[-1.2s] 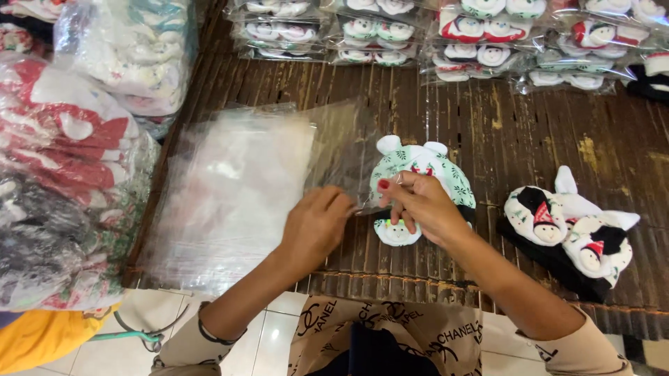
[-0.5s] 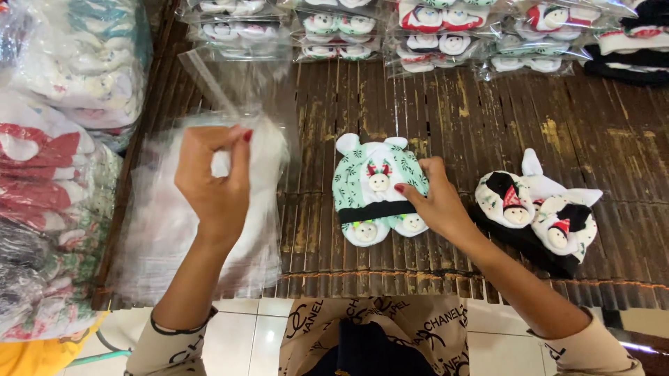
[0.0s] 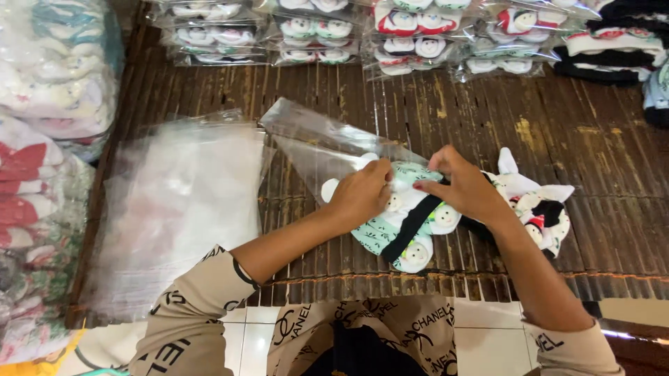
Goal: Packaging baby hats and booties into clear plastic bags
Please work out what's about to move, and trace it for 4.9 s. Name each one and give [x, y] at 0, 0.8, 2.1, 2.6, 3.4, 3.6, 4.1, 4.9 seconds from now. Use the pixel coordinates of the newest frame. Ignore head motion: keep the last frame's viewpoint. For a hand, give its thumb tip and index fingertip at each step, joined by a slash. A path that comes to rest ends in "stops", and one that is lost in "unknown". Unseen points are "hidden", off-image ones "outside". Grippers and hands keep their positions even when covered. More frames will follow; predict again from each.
clear plastic bag: [334, 146] [326, 118] [339, 138] [338, 139] [352, 160] [351, 173] [360, 176] [369, 184]
mint green baby hat and booties set: [397, 212] [402, 202] [417, 207] [416, 198] [397, 200] [390, 206] [389, 216] [396, 222]
left hand: [384, 189]/[385, 180] [362, 146]/[368, 138] [368, 178]/[383, 157] [371, 177]/[382, 153] [394, 225]/[412, 187] [395, 229]/[407, 192] [388, 260]/[417, 239] [382, 272]/[386, 227]
right hand: [419, 187]/[435, 174] [427, 233]/[415, 210] [442, 231]/[436, 207] [428, 206]/[425, 190] [407, 229]/[409, 207] [395, 241]/[404, 202] [450, 240]/[449, 227] [429, 277]/[426, 219]

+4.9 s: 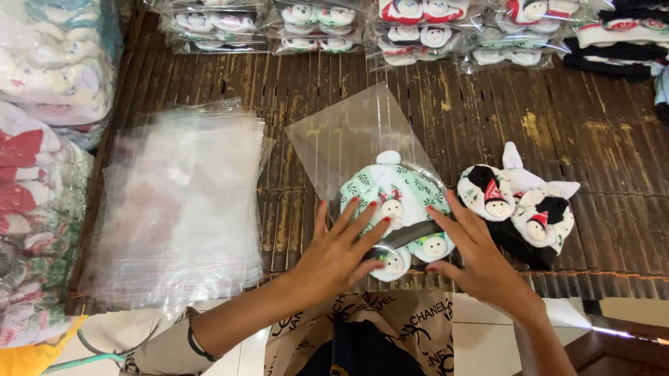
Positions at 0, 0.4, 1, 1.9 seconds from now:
clear plastic bag: [371, 175] [375, 172] [382, 150] [384, 176]
mint green baby hat and booties set: [397, 214] [385, 198] [383, 170] [387, 187]
left hand: [382, 264]/[387, 219] [375, 263]/[379, 209] [351, 205]/[361, 189] [393, 235]/[406, 208]
right hand: [429, 270]/[428, 211] [414, 255]/[418, 200] [420, 211]/[410, 187] [383, 266]/[388, 235]

